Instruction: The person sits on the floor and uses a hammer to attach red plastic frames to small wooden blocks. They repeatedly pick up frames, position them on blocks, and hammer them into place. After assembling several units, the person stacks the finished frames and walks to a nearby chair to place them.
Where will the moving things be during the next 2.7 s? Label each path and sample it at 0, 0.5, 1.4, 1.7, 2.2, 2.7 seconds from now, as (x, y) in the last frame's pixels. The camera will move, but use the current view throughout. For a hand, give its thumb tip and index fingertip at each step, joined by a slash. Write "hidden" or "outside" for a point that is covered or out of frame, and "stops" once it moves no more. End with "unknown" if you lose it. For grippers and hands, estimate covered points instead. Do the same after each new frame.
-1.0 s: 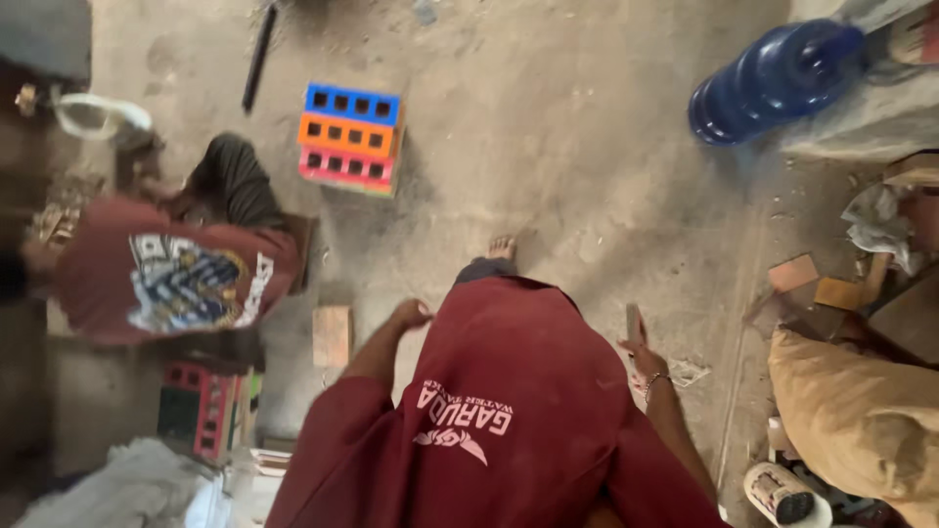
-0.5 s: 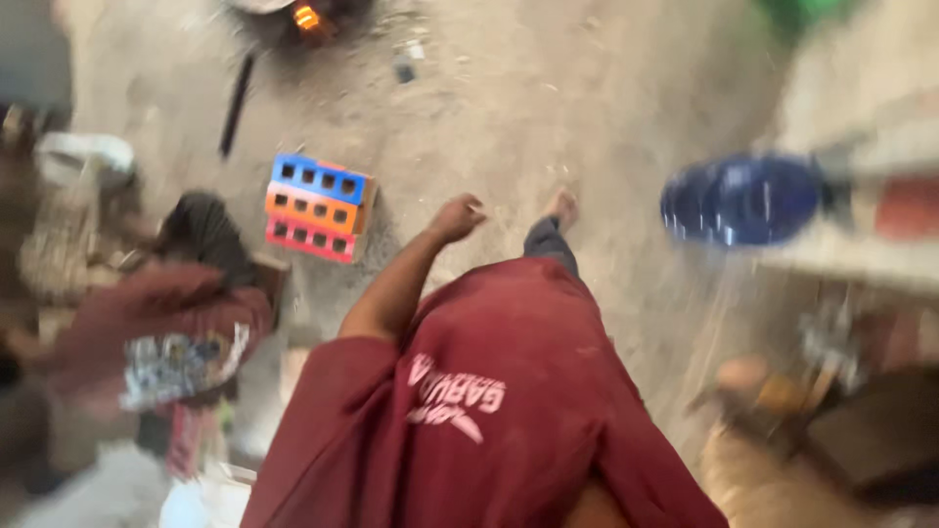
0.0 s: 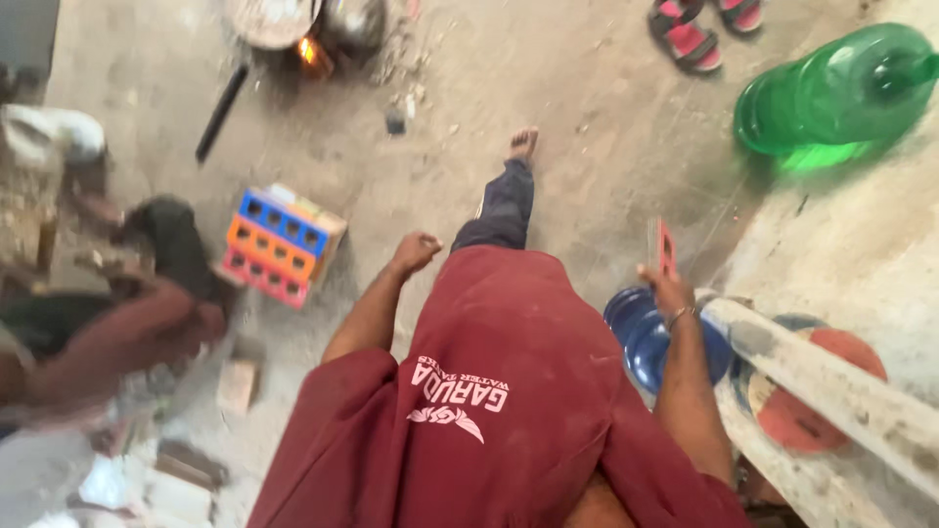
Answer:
red plastic frame piece: (663, 252) outside outside outside outside outside
left hand: (449, 245)/(440, 242) outside outside outside outside outside
right hand: (634, 266)/(643, 278) outside outside outside outside outside

